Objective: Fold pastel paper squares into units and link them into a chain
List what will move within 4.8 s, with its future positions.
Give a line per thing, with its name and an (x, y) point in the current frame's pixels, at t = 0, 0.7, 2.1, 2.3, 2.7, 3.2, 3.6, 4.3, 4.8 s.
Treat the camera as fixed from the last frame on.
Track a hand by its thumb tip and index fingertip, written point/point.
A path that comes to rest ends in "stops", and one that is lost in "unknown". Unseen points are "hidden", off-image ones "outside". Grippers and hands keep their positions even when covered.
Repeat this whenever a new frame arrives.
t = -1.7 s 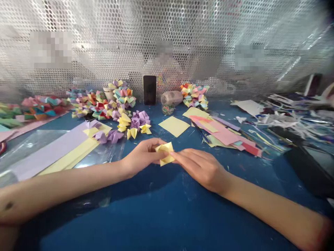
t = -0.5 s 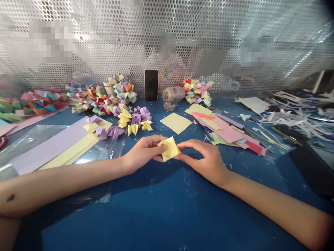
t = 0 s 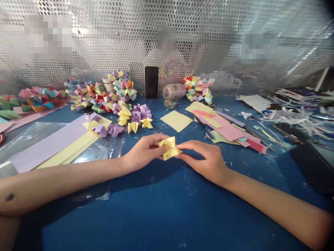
folded yellow origami unit: (170, 148) (175, 139) (174, 145) (174, 145) (173, 146) (171, 145) (171, 145) (176, 141) (176, 146)
left hand: (172, 148)/(174, 141) (172, 151)/(172, 144) (174, 154)/(167, 140) (173, 155)/(168, 141) (172, 155)/(169, 145) (171, 150)/(166, 141) (171, 148)/(163, 142) (169, 145)/(165, 134) (171, 146)/(169, 136)
right hand: (180, 154)/(177, 149) (182, 150)/(181, 142) (180, 154)/(179, 143) (179, 154)/(178, 149) (177, 151)/(175, 148) (174, 147)/(174, 145) (174, 144)/(174, 144) (182, 137)/(181, 133) (180, 144)/(180, 141)

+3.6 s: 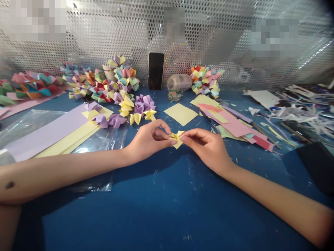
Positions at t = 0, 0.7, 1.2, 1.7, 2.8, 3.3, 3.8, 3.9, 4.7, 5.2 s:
folded yellow origami unit: (177, 139) (183, 135) (183, 139) (182, 141) (183, 142) (182, 139) (178, 142) (179, 145) (177, 139) (181, 138)
left hand: (177, 142)/(168, 135) (176, 138)/(171, 127) (178, 139)/(175, 129) (178, 144)/(172, 130) (180, 155)/(179, 136) (179, 146)/(181, 132) (179, 139)/(180, 139) (178, 140)/(179, 139) (176, 133)/(177, 129) (179, 146)/(182, 136)
right hand: (181, 138)/(180, 138) (190, 131)/(188, 127) (188, 138)/(187, 135) (185, 146)/(183, 142) (185, 146)/(185, 142) (188, 144)/(187, 140) (185, 148)/(185, 139) (186, 146)/(187, 136) (187, 148)/(186, 140) (189, 140)/(193, 137)

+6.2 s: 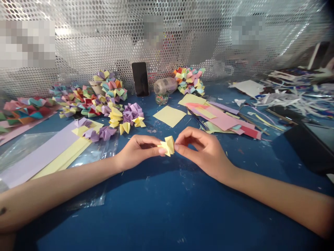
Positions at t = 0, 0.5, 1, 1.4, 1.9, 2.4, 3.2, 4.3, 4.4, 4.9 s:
folded yellow origami unit: (168, 146) (169, 149) (170, 150) (170, 151) (170, 150) (170, 152) (171, 151) (170, 154) (170, 155) (169, 151)
left hand: (166, 152)/(167, 153) (165, 154)/(170, 154) (165, 154)/(168, 154) (164, 153)/(168, 154) (164, 153)/(167, 154) (165, 155)/(168, 156) (166, 156)/(169, 156) (165, 160)/(170, 160) (166, 160)/(170, 161) (167, 155)/(167, 154)
right hand: (176, 147)/(178, 145) (170, 150)/(171, 148) (172, 151)/(174, 149) (172, 152)/(174, 148) (170, 147)/(172, 148) (170, 148)/(172, 149) (174, 143)/(179, 143) (174, 147)/(169, 148) (173, 146)/(170, 148) (174, 147)/(172, 144)

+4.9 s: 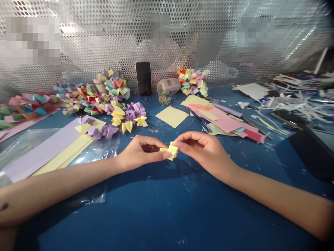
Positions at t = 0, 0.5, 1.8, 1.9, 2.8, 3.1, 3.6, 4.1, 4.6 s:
folded yellow origami unit: (171, 151) (170, 152) (170, 146) (169, 147) (171, 152) (169, 151) (170, 153) (169, 152) (172, 141)
left hand: (169, 155)/(169, 154) (170, 160)/(170, 154) (166, 145)/(160, 137) (166, 147)/(160, 143) (171, 156)/(168, 154) (171, 157)/(170, 155) (171, 159)/(171, 157) (170, 157)/(169, 155) (171, 153)/(170, 151)
right hand: (177, 147)/(175, 145) (177, 145)/(174, 148) (177, 146)/(175, 140) (176, 145)/(175, 141) (177, 151)/(175, 148) (173, 156)/(174, 148) (174, 156)/(172, 146) (173, 153)/(171, 148) (178, 152)/(168, 149)

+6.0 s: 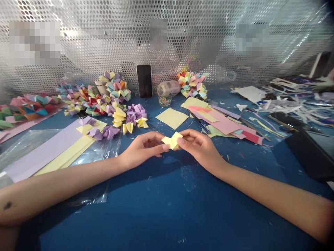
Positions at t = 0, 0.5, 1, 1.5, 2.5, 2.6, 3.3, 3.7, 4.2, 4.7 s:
folded yellow origami unit: (173, 141) (172, 143) (170, 148) (172, 143) stops
left hand: (170, 148)/(168, 144) (169, 150)/(167, 145) (172, 158)/(166, 147) (168, 151)/(164, 140) (164, 143)/(168, 144) stops
right hand: (176, 143)/(175, 139) (173, 150)/(176, 141) (171, 153)/(173, 140) (174, 147)/(176, 133) (178, 142)/(179, 133) (178, 142)/(179, 133) (175, 143)/(174, 135) stops

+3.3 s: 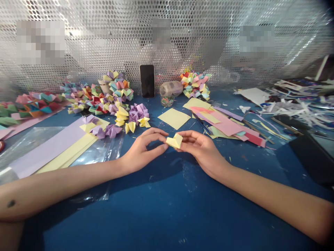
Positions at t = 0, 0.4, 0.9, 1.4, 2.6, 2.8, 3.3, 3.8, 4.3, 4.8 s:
folded yellow origami unit: (175, 142) (174, 142) (174, 143) (175, 143) (172, 151) (172, 150) (170, 152) (174, 151) (174, 152) (173, 145)
left hand: (167, 146)/(171, 145) (167, 146)/(169, 146) (166, 145)/(170, 147) (167, 144)/(171, 150) (173, 152)/(168, 144) (171, 150)/(172, 141) (171, 148)/(169, 148) (169, 149)/(172, 145) (171, 152)/(175, 149) (171, 147)/(170, 141)
right hand: (178, 144)/(177, 135) (177, 144)/(176, 136) (178, 144)/(177, 136) (179, 145)/(177, 136) (176, 153)/(174, 142) (179, 151)/(180, 142) (176, 151)/(177, 153) (176, 148)/(175, 149) (177, 148)/(176, 151) (178, 150)/(180, 140)

